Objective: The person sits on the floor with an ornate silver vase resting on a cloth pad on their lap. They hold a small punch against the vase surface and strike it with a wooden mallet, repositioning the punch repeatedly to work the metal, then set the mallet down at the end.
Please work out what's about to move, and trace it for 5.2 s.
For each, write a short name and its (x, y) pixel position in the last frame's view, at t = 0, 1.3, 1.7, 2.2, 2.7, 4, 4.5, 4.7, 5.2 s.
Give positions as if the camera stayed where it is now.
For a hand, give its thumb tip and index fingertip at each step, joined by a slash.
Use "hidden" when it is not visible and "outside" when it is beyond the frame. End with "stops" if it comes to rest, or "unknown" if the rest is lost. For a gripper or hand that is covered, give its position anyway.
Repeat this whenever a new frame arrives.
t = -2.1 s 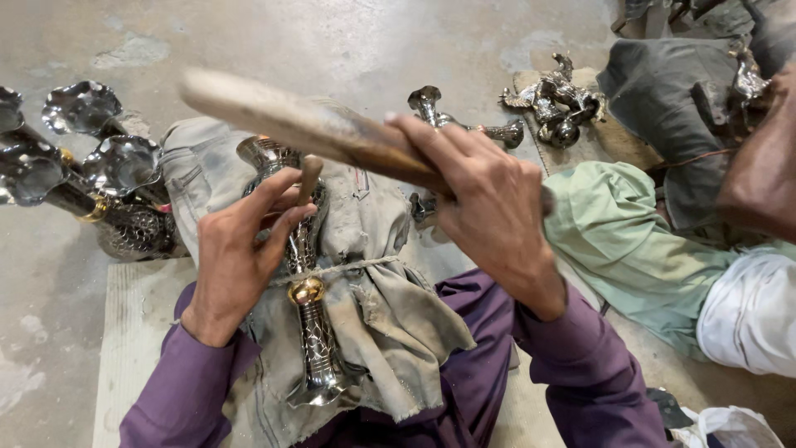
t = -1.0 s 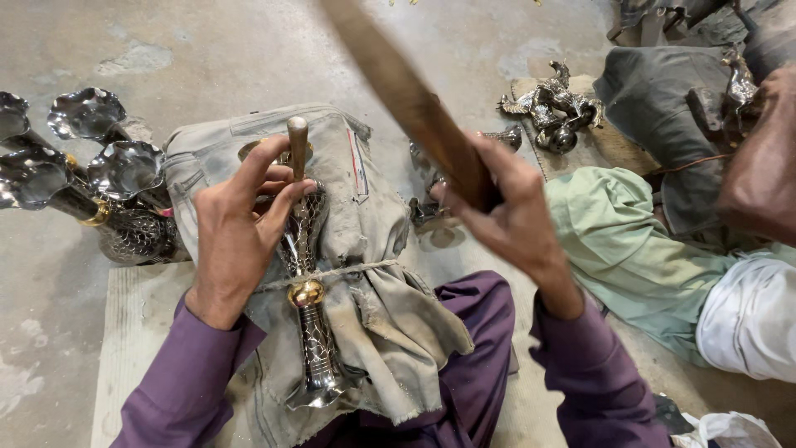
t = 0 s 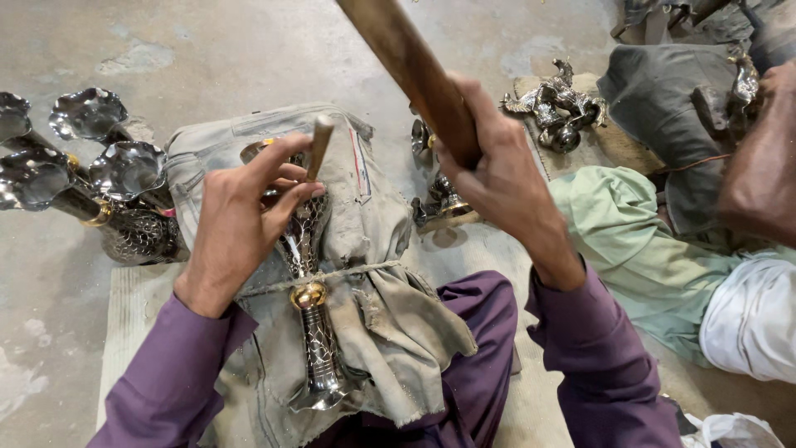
long wooden mallet stick: (417, 75) (406, 216) (440, 214) (460, 190) (449, 127) (389, 125) (373, 140) (364, 120) (390, 159)
small metal punch: (316, 152) (368, 186) (373, 195) (368, 183) (344, 161) (310, 161) (306, 179) (301, 185) (311, 188)
left hand: (318, 184)/(312, 136) (336, 206)/(368, 174) (337, 205)/(378, 175) (339, 200)/(370, 170) (329, 193)/(343, 148) (309, 190)/(301, 146) (305, 200)/(294, 159) (304, 206)/(290, 167) (311, 208)/(300, 169)
right hand: (444, 143)/(435, 89) (439, 262)/(436, 218) (439, 251)/(455, 226) (449, 238)/(457, 209) (463, 196)/(472, 142) (468, 150)/(441, 88) (457, 160)/(417, 99) (454, 152)/(415, 98) (463, 172)/(427, 122)

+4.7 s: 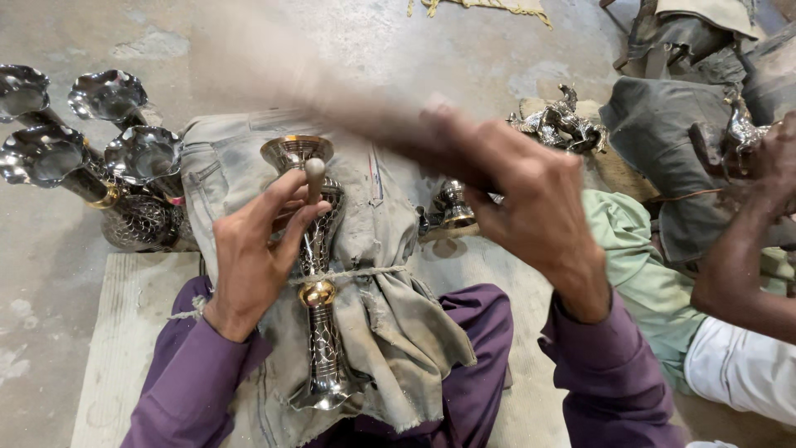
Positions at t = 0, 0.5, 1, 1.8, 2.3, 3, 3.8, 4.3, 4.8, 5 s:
long wooden mallet stick: (386, 124) (405, 165) (415, 191) (480, 130) (439, 109) (392, 66) (349, 59) (373, 87) (406, 94) (382, 97)
small metal punch: (315, 184) (324, 188) (348, 153) (367, 171) (326, 145) (301, 148) (282, 157) (266, 168) (270, 172) (268, 164)
left hand: (315, 205)/(306, 165) (322, 208)/(315, 167) (329, 186)/(347, 139) (343, 198)/(364, 157) (324, 181)/(325, 134) (316, 180)/(295, 138) (307, 185)/(279, 148) (301, 184)/(265, 162) stops
right hand: (469, 164)/(439, 107) (474, 184)/(445, 132) (451, 234)/(436, 175) (478, 200)/(486, 139) (485, 178)/(483, 107) (480, 126)/(431, 52) (439, 82)/(376, 44) (458, 108)/(396, 42) (435, 82)/(352, 32) (423, 76)/(346, 33)

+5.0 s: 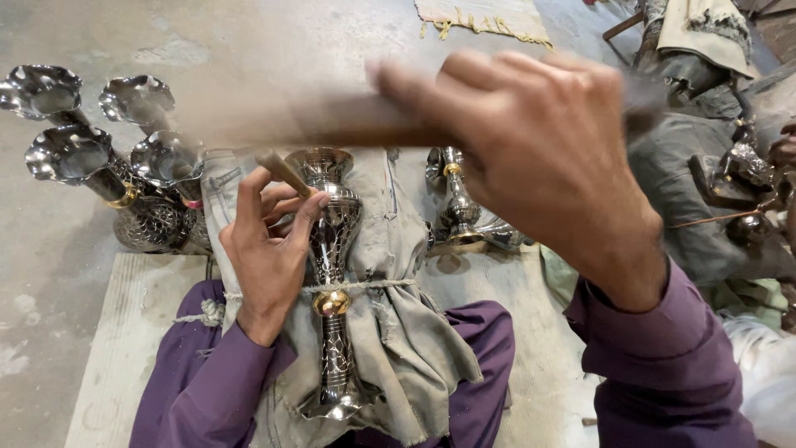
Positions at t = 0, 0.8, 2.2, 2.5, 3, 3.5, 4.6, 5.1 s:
long wooden mallet stick: (410, 118) (438, 139) (447, 121) (492, 151) (473, 199) (505, 179) (452, 140) (483, 133)
small metal punch: (287, 174) (336, 170) (360, 155) (385, 167) (378, 159) (390, 175) (354, 153) (359, 155)
left hand: (322, 195)/(282, 169) (336, 198)/(328, 152) (354, 189)/(359, 141) (366, 198)/(386, 155) (356, 190)/(381, 150) (362, 204)/(392, 169) (347, 190)/(348, 144) (344, 190)/(359, 140)
right hand: (450, 101)/(383, 59) (495, 154)/(462, 98) (499, 169)/(488, 111) (495, 216)/(499, 158) (470, 252)/(486, 202) (481, 237)/(497, 193) (498, 172)/(484, 115) (500, 193)/(507, 127)

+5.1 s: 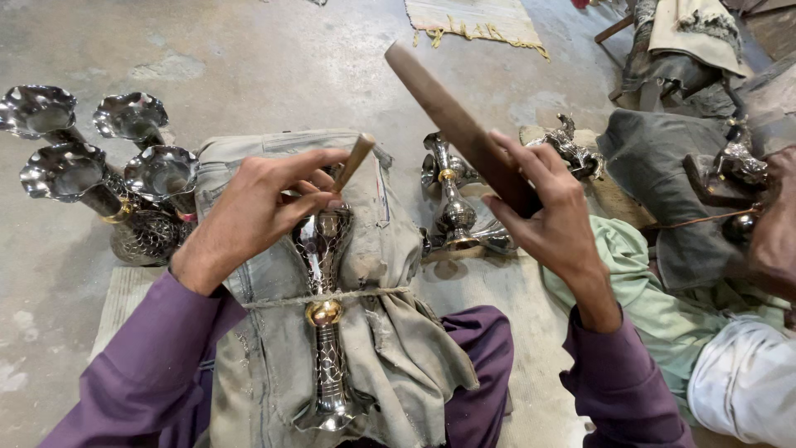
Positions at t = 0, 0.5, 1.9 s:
long wooden mallet stick: (473, 139) (478, 115) (440, 102)
small metal punch: (351, 164) (347, 165) (300, 159)
left hand: (336, 199)/(350, 150) (336, 200)/(349, 154) (325, 188)/(296, 151)
right hand: (492, 198)/(496, 132) (507, 180)/(493, 117) (479, 107)/(433, 53)

